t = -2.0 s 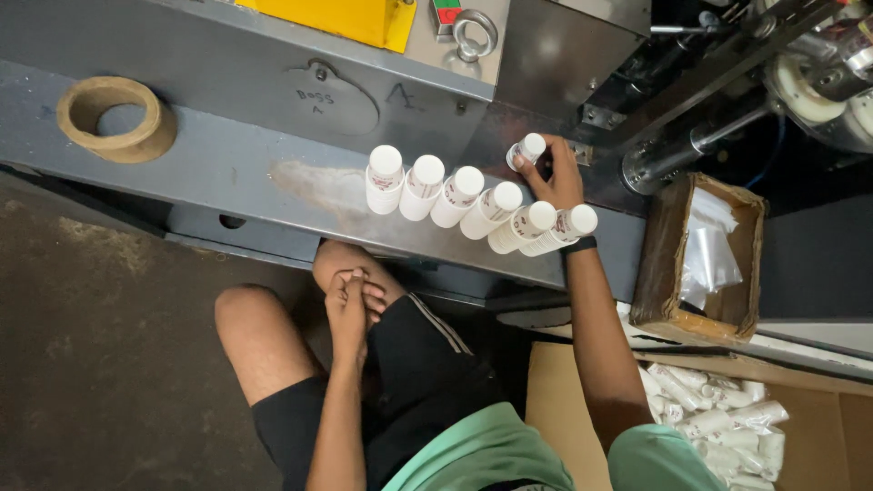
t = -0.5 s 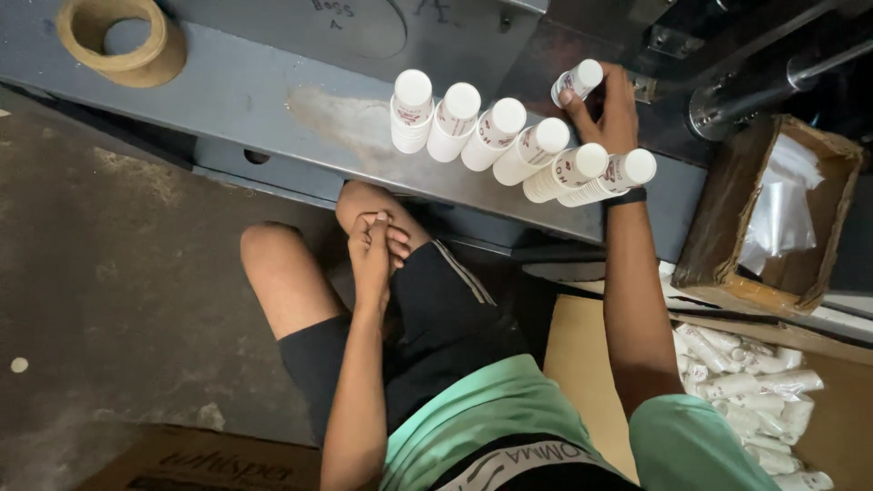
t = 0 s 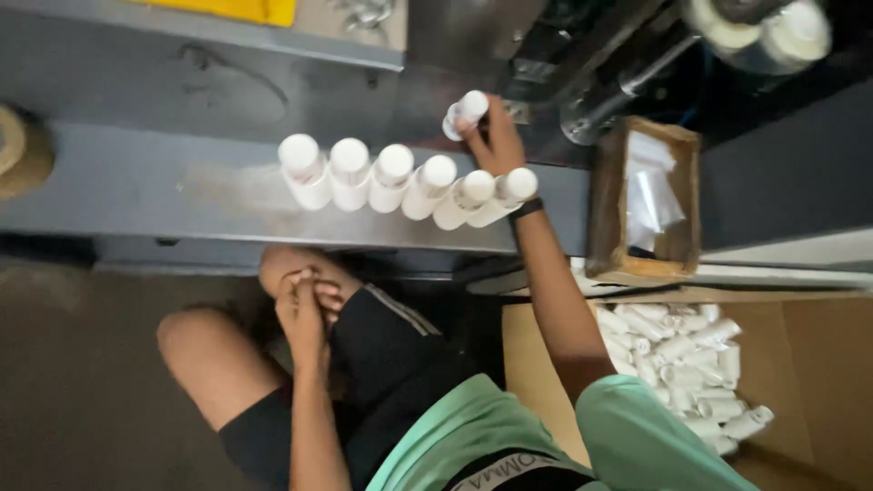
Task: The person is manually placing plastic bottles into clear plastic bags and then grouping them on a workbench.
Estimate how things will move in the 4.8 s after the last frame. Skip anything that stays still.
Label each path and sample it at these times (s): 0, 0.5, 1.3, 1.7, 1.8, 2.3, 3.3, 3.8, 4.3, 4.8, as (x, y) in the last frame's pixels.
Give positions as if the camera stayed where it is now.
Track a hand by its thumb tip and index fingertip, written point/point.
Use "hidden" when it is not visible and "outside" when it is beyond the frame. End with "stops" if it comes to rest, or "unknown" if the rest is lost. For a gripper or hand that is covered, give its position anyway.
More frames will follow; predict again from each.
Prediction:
bunch of clear plastic bags: (653, 199) (653, 199) (653, 199) (674, 204) (645, 224) (392, 326) (315, 342) (301, 346) (303, 368) (300, 348)
left hand: (308, 274)/(318, 274) (304, 277)/(315, 281) (294, 287)/(304, 290) (308, 300)/(317, 300) (329, 300)/(335, 299) (389, 334)/(363, 303) (322, 347)/(320, 342) (299, 354)/(299, 340) (309, 357)/(312, 347) (314, 358)/(314, 338)
right hand: (460, 121)/(478, 98) (456, 124)/(472, 104) (622, 166)/(638, 141) (663, 188)/(668, 175) (647, 202)/(650, 186) (428, 279)/(432, 239) (359, 274)/(362, 274) (352, 276)/(342, 262) (329, 349)/(323, 322) (326, 296)/(337, 305)

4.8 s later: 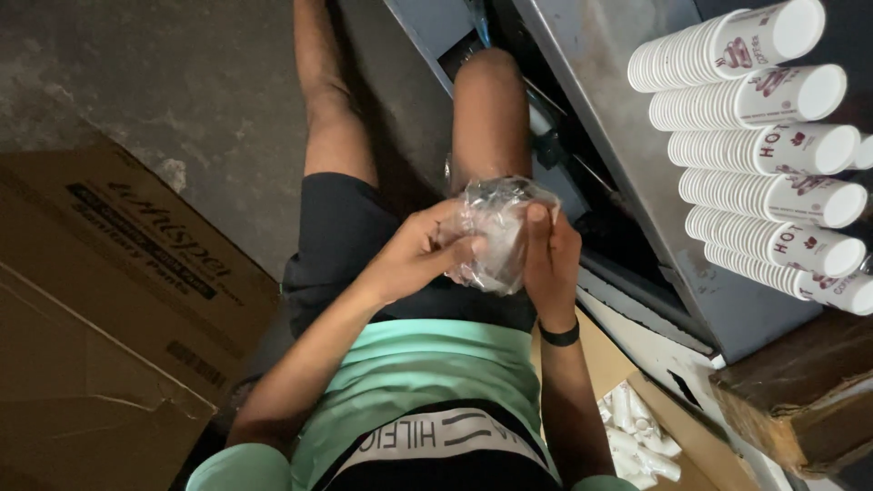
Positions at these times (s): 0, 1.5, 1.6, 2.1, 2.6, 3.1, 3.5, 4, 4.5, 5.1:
bunch of clear plastic bags: (498, 235) (497, 218) (499, 217) (495, 230) (500, 228) (492, 223) (500, 222) (497, 217) (488, 217) (485, 235)
left hand: (481, 247)/(492, 228) (484, 246)/(496, 234) (483, 240)/(499, 232) (477, 217)/(493, 235) (464, 210)/(483, 227) (447, 195)/(464, 212) (452, 202)/(467, 212) (452, 202)/(462, 206) (460, 211)/(469, 208) (473, 219)/(467, 223)
right hand: (536, 207)/(518, 216) (537, 203)/(521, 205) (536, 204)/(521, 207) (533, 206)/(516, 205) (568, 214)/(537, 199) (595, 230)/(541, 202) (595, 212)/(547, 197) (582, 210)/(545, 190) (548, 209)/(537, 202) (521, 208)/(513, 201)

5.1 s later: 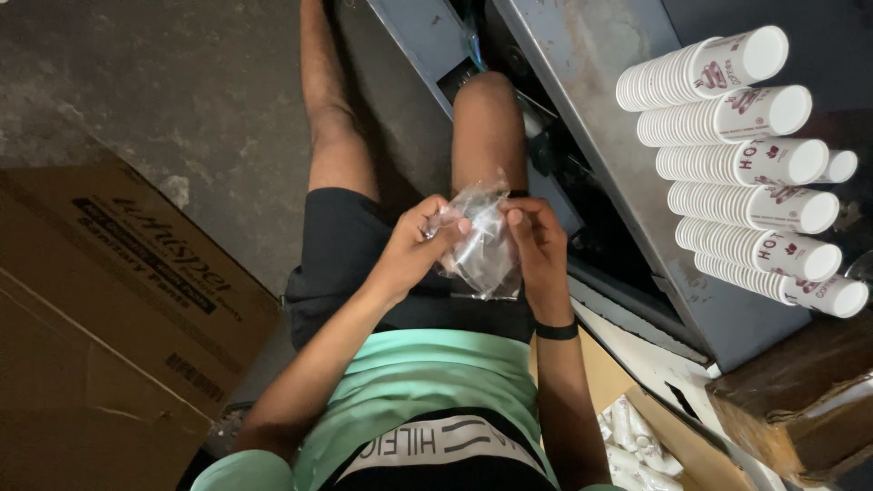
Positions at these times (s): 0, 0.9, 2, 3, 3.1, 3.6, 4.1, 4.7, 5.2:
bunch of clear plastic bags: (479, 241) (460, 230) (463, 222) (468, 218) (467, 217) (473, 223) (481, 235) (483, 229) (496, 238)
left hand: (466, 226)/(461, 230) (452, 211)/(454, 218) (449, 207)/(443, 219) (447, 204)/(442, 221) (447, 205)/(444, 221) (450, 209)/(448, 224) (447, 206)/(446, 223) (423, 192)/(433, 210) (414, 186)/(420, 206)
right hand: (513, 214)/(504, 208) (497, 230)/(487, 226) (507, 212)/(499, 217) (516, 210)/(504, 213) (516, 208)/(506, 212) (520, 214)/(515, 221) (531, 221)/(523, 219) (552, 223)/(545, 223) (570, 224)/(566, 230)

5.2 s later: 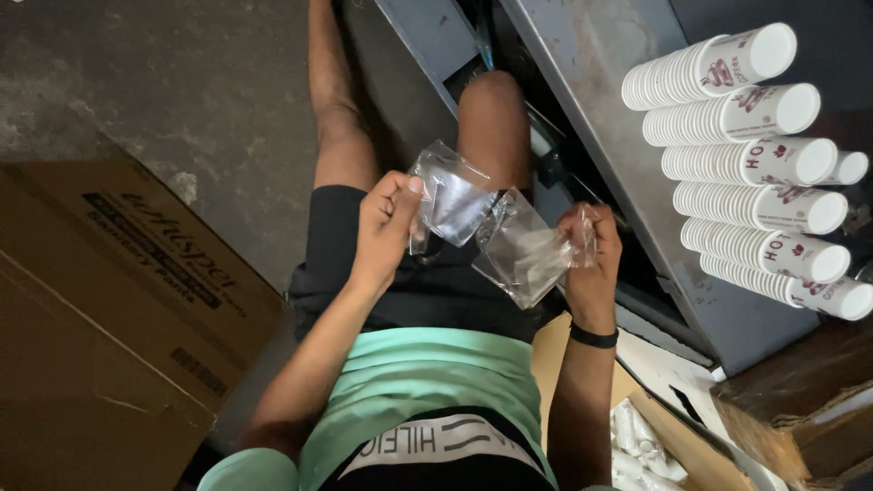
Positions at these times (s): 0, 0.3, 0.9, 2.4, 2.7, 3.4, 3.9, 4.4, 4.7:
bunch of clear plastic bags: (498, 235) (489, 239) (487, 241) (498, 255) (558, 238) (588, 257) (507, 302) (562, 325) (675, 349)
clear plastic bag: hidden hidden hidden hidden (471, 221) (514, 258) (517, 260) (575, 242) (684, 330)
left hand: (415, 183)/(421, 204) (435, 192)/(440, 208) (437, 191)/(436, 209) (481, 239)/(476, 242) (465, 228)/(468, 236) (479, 263)/(487, 250) (493, 276)/(464, 273) (536, 268)/(534, 266) (691, 354)/(683, 336)
right hand: (573, 220)/(569, 226) (551, 222)/(546, 226) (506, 230)/(525, 214) (514, 236)/(524, 218) (591, 226)/(591, 221) (612, 245)/(607, 236) (479, 313)/(486, 286) (543, 313)/(533, 310) (683, 347)/(697, 343)

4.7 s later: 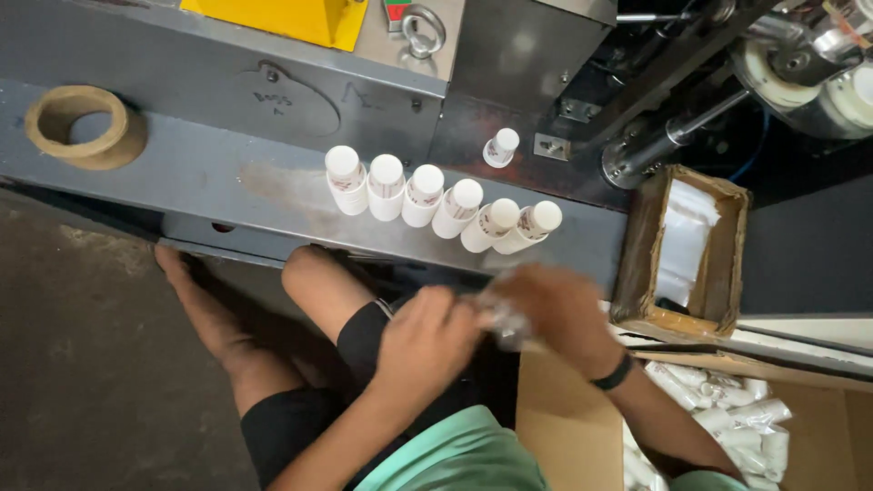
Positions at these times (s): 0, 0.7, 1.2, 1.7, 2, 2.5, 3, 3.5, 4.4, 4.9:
bunch of clear plastic bags: (507, 314) (508, 354) (485, 328) (475, 313) (448, 345) (420, 350) (417, 371) (467, 376) (544, 210) (497, 309)
stack of white paper cups: (529, 226) (493, 293) (432, 351) (528, 410) hidden hidden hidden hidden hidden hidden
stack of white paper cups: (491, 225) (491, 225) (491, 225) (491, 225) (491, 225) (491, 225) (491, 225) (491, 225) (501, 221) (470, 244)
clear plastic bag: (484, 303) (500, 278) (436, 333) (525, 409) hidden hidden hidden hidden hidden hidden
clear plastic bag: hidden hidden hidden hidden hidden hidden (350, 340) (346, 339) (502, 211) (464, 225)
left hand: (486, 320)/(466, 315) (463, 322)/(472, 289) (438, 330)/(437, 300) (443, 384)/(447, 373) (415, 343)/(410, 323) (389, 355)/(384, 339) (391, 348)/(371, 362) (399, 377)/(386, 388) (491, 266)/(496, 251) (447, 298)/(453, 266)
right hand: (515, 306)/(514, 298) (517, 345)/(490, 331) (462, 316)/(447, 297) (468, 332)/(462, 292) (438, 361)/(436, 304) (439, 357)/(425, 317) (423, 373)/(411, 331) (434, 371)/(427, 370) (546, 221)/(539, 197) (506, 300)/(495, 282)

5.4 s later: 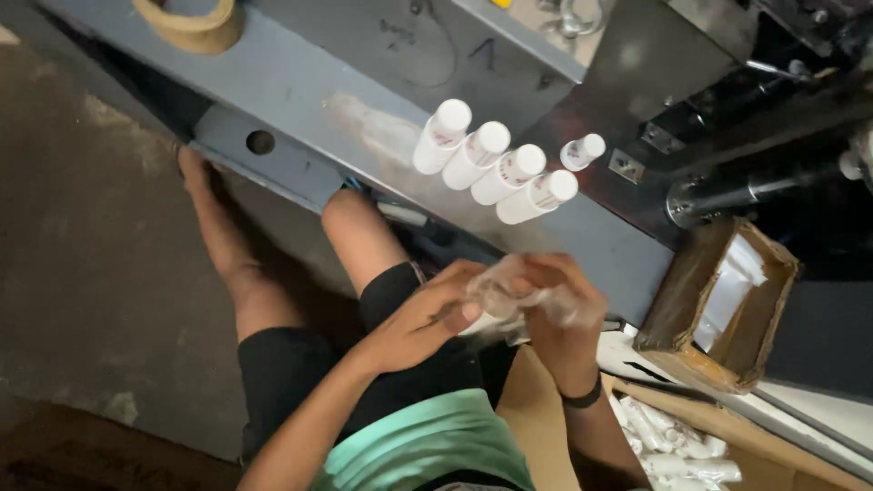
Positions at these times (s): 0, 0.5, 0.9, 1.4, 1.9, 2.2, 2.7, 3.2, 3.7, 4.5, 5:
bunch of clear plastic bags: (552, 300) (508, 322) (523, 323) (445, 346) (461, 355) (458, 321) (447, 334) (440, 335) (432, 338) (479, 298) (480, 320)
stack of white paper cups: (488, 308) (438, 345) (606, 452) hidden hidden hidden hidden hidden hidden hidden hidden
clear plastic bag: (494, 297) (442, 339) (606, 452) hidden hidden hidden hidden hidden hidden hidden hidden
left hand: (479, 318)/(491, 294) (449, 332)/(448, 325) (473, 340)/(485, 338) (423, 315)/(401, 329) (430, 350)/(418, 347) (424, 320)/(426, 325) (431, 325)/(426, 331) (422, 326)/(408, 337) (419, 314)/(412, 308) (364, 305)/(371, 305) (417, 315)/(392, 319)
right hand: (500, 306)/(499, 284) (480, 337)/(471, 309) (513, 346)/(524, 291) (444, 343)/(449, 332) (426, 362)/(441, 329) (459, 318)/(465, 310) (427, 354)/(446, 335) (430, 346)/(438, 322) (422, 350)/(427, 330) (540, 281)/(550, 278) (461, 311)/(474, 292)

